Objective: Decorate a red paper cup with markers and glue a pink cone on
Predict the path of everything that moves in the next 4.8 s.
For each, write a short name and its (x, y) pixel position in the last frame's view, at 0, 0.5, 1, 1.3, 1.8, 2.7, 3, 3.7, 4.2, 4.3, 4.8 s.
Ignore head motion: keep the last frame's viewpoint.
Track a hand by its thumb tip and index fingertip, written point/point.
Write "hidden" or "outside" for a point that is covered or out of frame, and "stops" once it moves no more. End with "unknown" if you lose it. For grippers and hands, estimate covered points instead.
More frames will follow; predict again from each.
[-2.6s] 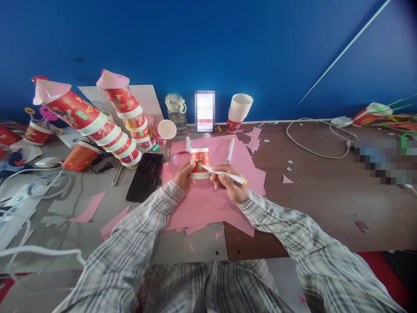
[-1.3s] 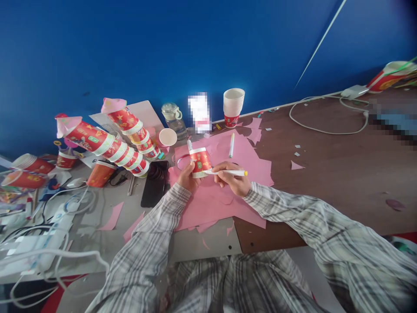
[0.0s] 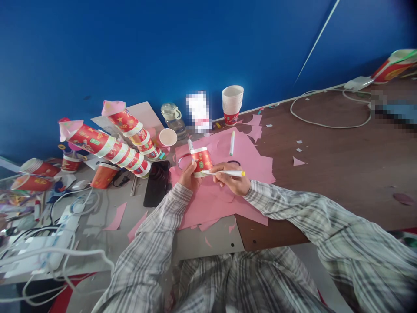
white marker with yellow end: (225, 172) (225, 174) (226, 174) (227, 174) (231, 160) (228, 164) (229, 164) (230, 167) (231, 164) (231, 163) (230, 167)
left hand: (196, 162)/(202, 157) (197, 162)/(203, 157) (197, 163)/(203, 157) (196, 162)/(202, 157) (186, 158)/(199, 154) (199, 172)/(202, 157) (201, 172)/(203, 158) (203, 173)/(206, 160) (201, 171)/(203, 156) stops
right hand: (218, 174)/(212, 173) (218, 174)/(212, 174) (218, 174)/(212, 175) (218, 173)/(214, 174) (226, 161)/(219, 152) (223, 167)/(216, 156) (223, 167)/(215, 156) (225, 166)/(214, 162) (226, 163)/(217, 157) (226, 163)/(217, 157) (225, 165)/(215, 162)

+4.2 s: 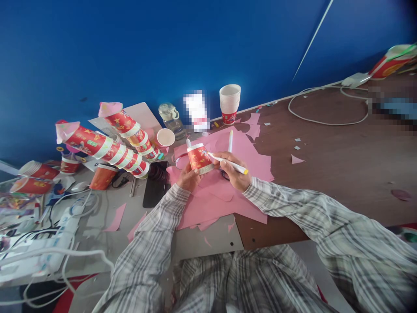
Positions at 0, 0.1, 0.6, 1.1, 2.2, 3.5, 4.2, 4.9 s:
right hand: (223, 161)/(215, 155) (224, 162)/(215, 155) (223, 163)/(212, 161) stops

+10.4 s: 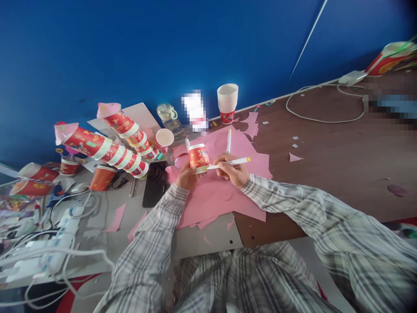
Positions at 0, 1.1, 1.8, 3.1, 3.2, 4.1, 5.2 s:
left hand: (196, 168)/(200, 158) (196, 168)/(200, 159) (194, 166)/(199, 156) (206, 175)/(202, 158) stops

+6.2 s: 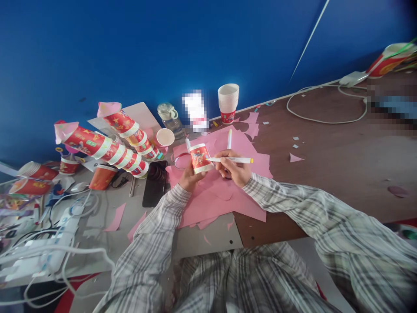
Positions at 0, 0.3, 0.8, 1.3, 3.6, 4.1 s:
right hand: (222, 158)/(217, 158) (220, 160)/(215, 160) (220, 164)/(215, 165) (219, 166)/(214, 167) (219, 164)/(215, 164) (220, 162)/(215, 163)

